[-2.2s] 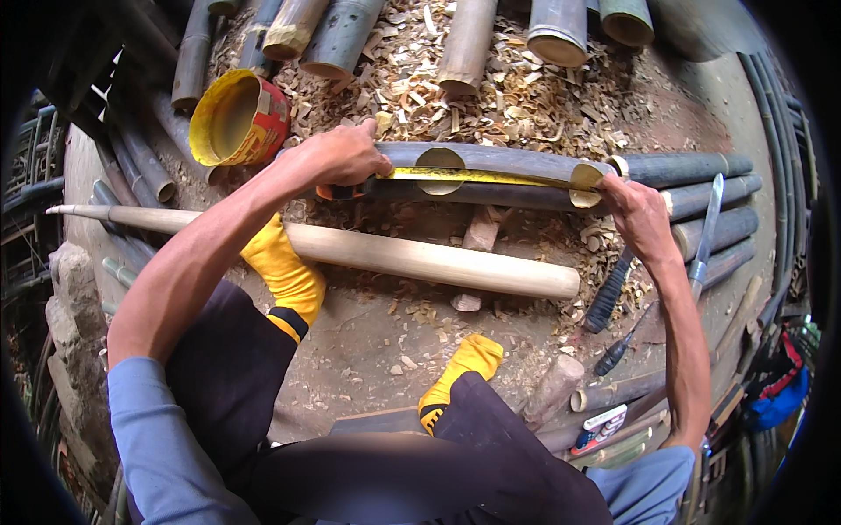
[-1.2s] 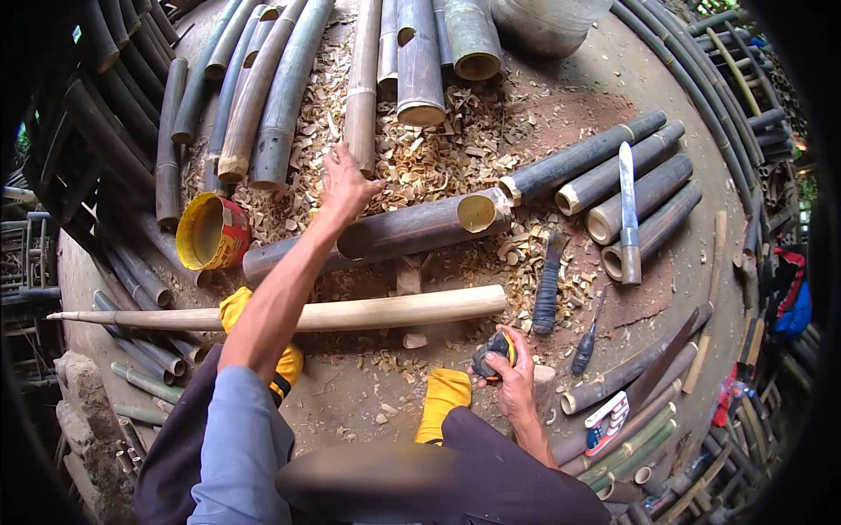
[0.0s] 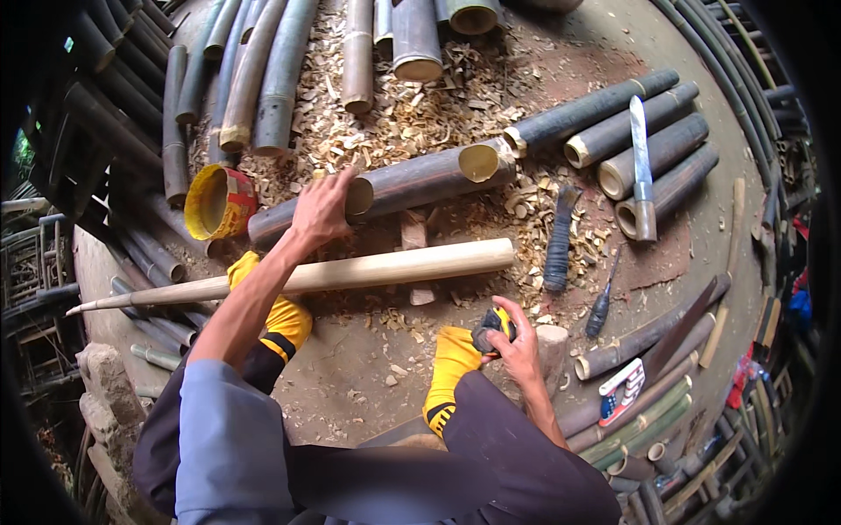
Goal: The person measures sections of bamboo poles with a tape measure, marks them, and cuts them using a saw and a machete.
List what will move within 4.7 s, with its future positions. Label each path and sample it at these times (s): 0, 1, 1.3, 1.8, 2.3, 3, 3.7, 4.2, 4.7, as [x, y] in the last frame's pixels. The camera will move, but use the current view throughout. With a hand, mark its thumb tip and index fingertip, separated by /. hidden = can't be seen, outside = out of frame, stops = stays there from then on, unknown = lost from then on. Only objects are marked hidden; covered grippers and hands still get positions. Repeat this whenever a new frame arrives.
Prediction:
black and orange tape measure: [493, 331] [495, 314] [476, 318] [347, 286] [332, 278] [336, 285] [337, 287] [339, 283] [366, 343]
dark bamboo tube with two round holes: [381, 190] [326, 54] stops
curved machete with black wrapped handle: [559, 245] [559, 245] [559, 245] [559, 245] [563, 239] [434, 271] [415, 268] [445, 202] [490, 231]
left hand: [348, 225]/[353, 171] [472, 254]/[470, 203] [489, 343]/[479, 305] [366, 278]/[343, 266] [352, 271]/[330, 259] [353, 273]/[335, 264] [355, 276]/[336, 262] [355, 274]/[337, 259] [383, 330]/[372, 331]
right hand: [490, 333]/[495, 299] [493, 312]/[505, 280] [486, 314]/[486, 304] [503, 256]/[505, 259] [559, 237]/[581, 206] [441, 275]/[446, 263] [420, 277]/[429, 264] [434, 202]/[444, 200] [594, 274]/[624, 252]

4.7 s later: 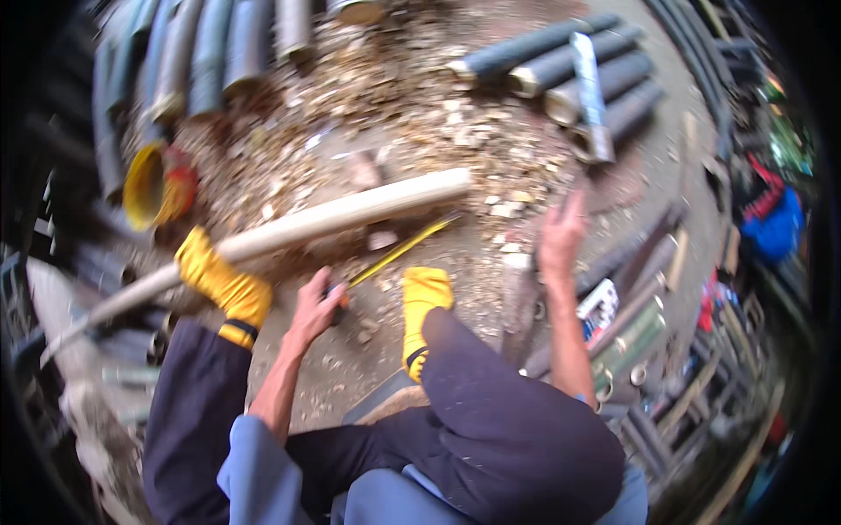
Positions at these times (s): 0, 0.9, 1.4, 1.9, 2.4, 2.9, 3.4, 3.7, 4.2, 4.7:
long pale bamboo pole: [269, 238] [246, 230] [264, 215] [297, 201] [284, 201] [279, 202] [324, 195] [323, 192] [329, 191] [296, 194]
curved machete with black wrapped handle: [448, 164] [526, 210] [526, 210] [528, 198] [609, 231] [604, 208] stops
hand saw with stars-and-stripes handle: [618, 289] [618, 289] [618, 289] [618, 289] [618, 289] [618, 289] [620, 299] [629, 302] [650, 303] [556, 269]
small wooden support block: [367, 181] [367, 181] [364, 178] [365, 155] stops
left hand: [345, 285]/[334, 289] [302, 221]/[299, 195] [339, 204]/[339, 174] [341, 203]/[343, 164] [337, 190]/[341, 162] [343, 199]/[342, 161] [427, 161]/[414, 144] [526, 149]/[497, 143] [526, 152]/[513, 133] [458, 162]/[454, 124]
right hand: [557, 202]/[585, 179] [414, 245]/[434, 219] [365, 224]/[389, 202] [490, 221]/[517, 194] [584, 245]/[610, 232] [592, 273]/[609, 259] [570, 337]/[592, 321] [594, 336]/[602, 336] [616, 372]/[618, 370] [543, 337]/[557, 312]

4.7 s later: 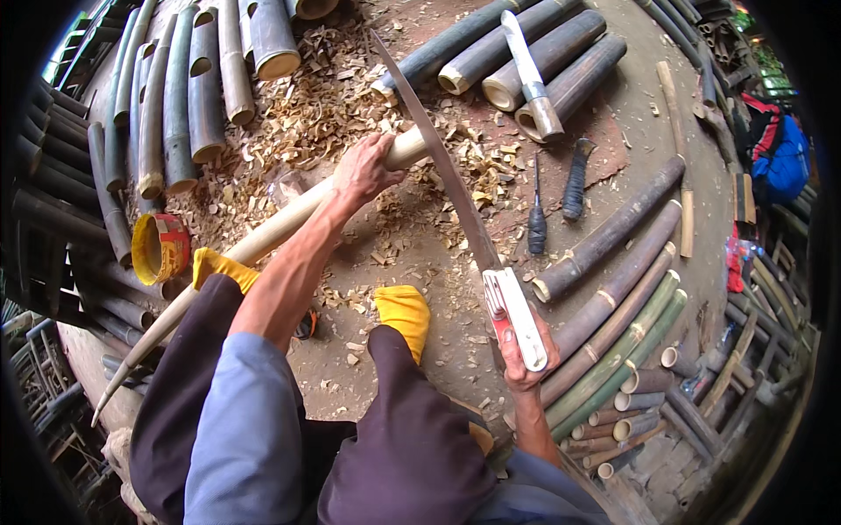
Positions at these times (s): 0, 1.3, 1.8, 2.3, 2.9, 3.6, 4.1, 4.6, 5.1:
hand saw with stars-and-stripes handle: [489, 260] [470, 258] [485, 301] [512, 273] [450, 275] [425, 281] [424, 309] [417, 293] [411, 265]
slim dark bamboo tube: [443, 47] [432, 39] [401, 23] [408, 25] stops
left hand: [406, 174]/[393, 140] [414, 156]/[391, 168] [415, 158]/[392, 168] [291, 235]/[278, 205] [339, 226]/[327, 190] [342, 209]/[326, 182] [361, 189]/[344, 196] [365, 189]/[346, 193] [365, 211]/[350, 182]
right hand: [514, 335]/[529, 305] [492, 324]/[497, 302] [503, 354]/[508, 335] [524, 351]/[525, 346] [484, 353]/[484, 332] [461, 350]/[467, 331] [458, 370]/[465, 341] [449, 355]/[453, 337] [440, 331]/[444, 319]

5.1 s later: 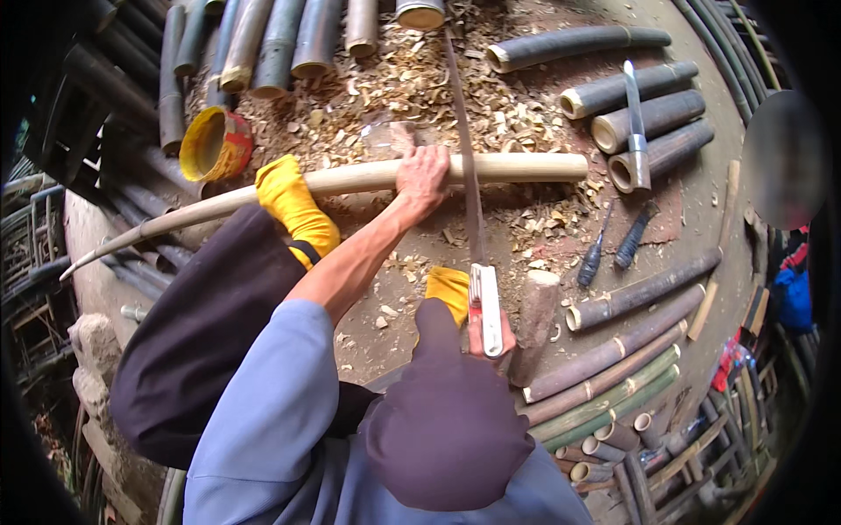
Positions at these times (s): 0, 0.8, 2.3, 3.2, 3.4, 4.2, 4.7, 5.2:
long pale bamboo pole: [313, 182] [350, 180] [349, 181] [346, 179] [353, 178] [338, 179] stops
hand saw with stars-and-stripes handle: [477, 255] [480, 247] [483, 318] [482, 325] [480, 278] [481, 334] [477, 300] [480, 311]
left hand: [439, 187]/[436, 155] [442, 187]/[432, 168] [427, 183]/[421, 163] [423, 180]/[417, 163] [431, 182]/[425, 164] [431, 181]/[422, 164] [435, 182]/[427, 164] [427, 177]/[422, 162]
right hand: [476, 324]/[484, 313] [477, 321]/[483, 308] [468, 371]/[485, 352] [468, 376]/[483, 355] [466, 336]/[480, 316] [474, 380]/[487, 360] [477, 352]/[486, 336] [472, 359]/[484, 342]

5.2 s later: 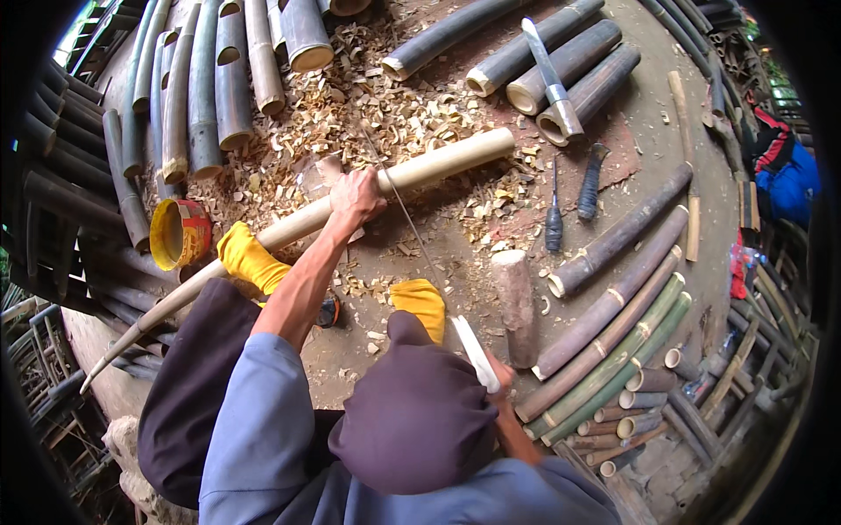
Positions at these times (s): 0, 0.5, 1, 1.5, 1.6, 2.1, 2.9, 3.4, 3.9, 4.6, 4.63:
black and orange tape measure: [328, 312] [328, 312] [328, 312] [328, 312] [328, 312] [328, 312] [328, 312] [382, 291] [351, 268] [313, 224] [318, 220]
long pale bamboo pole: [286, 230] [284, 238] [284, 238] [225, 268] [217, 271] [224, 277] [271, 249] stops
short pale bamboo tube: hidden [445, 150] [448, 69] [437, 72] stops
hand saw with stars-and-stripes handle: [451, 308] [570, 297] [620, 318] [587, 312] stops
left hand: [375, 199]/[366, 187] [404, 175]/[402, 131] [439, 97]/[412, 57] [298, 234]/[289, 217] [302, 234]/[294, 213] [357, 216]/[348, 181] [329, 279]/[311, 248] [396, 298]/[376, 250] [364, 260]/[357, 268] [326, 222]/[314, 215] [330, 220]/[320, 216]
right hand: [468, 356]/[473, 337] [554, 362]/[559, 354] [589, 365]/[608, 356] [555, 349]/[572, 325] [531, 322]/[541, 299] [433, 189]/[412, 162] [425, 233]/[416, 211] [396, 296]/[388, 278] [467, 188]/[468, 189] [589, 193]/[607, 178] [592, 195]/[610, 179]

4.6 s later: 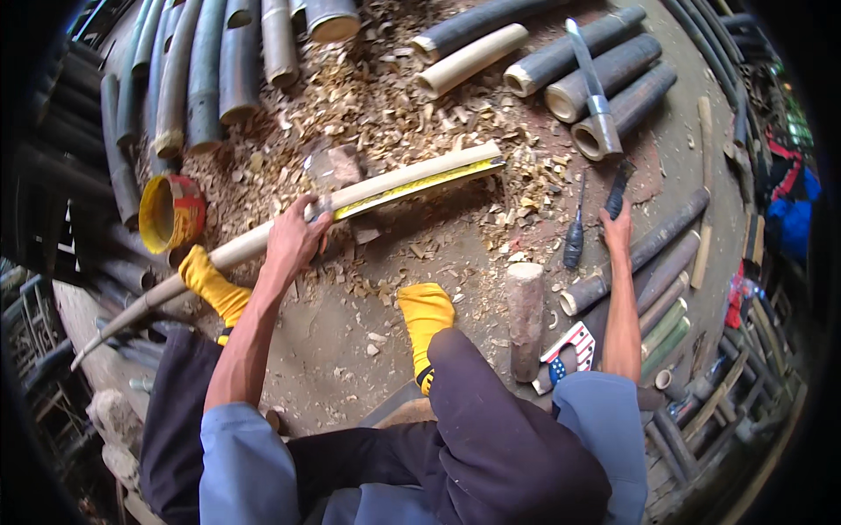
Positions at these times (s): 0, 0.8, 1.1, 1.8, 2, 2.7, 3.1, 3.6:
curved machete with black wrapped handle: [616, 193] [459, 197] [426, 184] [388, 186] [393, 185] [393, 186] [394, 185] [495, 79]
right hand: [603, 209]/[622, 194] [448, 205]/[465, 198] [417, 192]/[436, 177] [379, 197]/[396, 177] [387, 195]/[404, 177] [388, 197]/[403, 178] [386, 193]/[403, 174] [479, 79]/[487, 84]

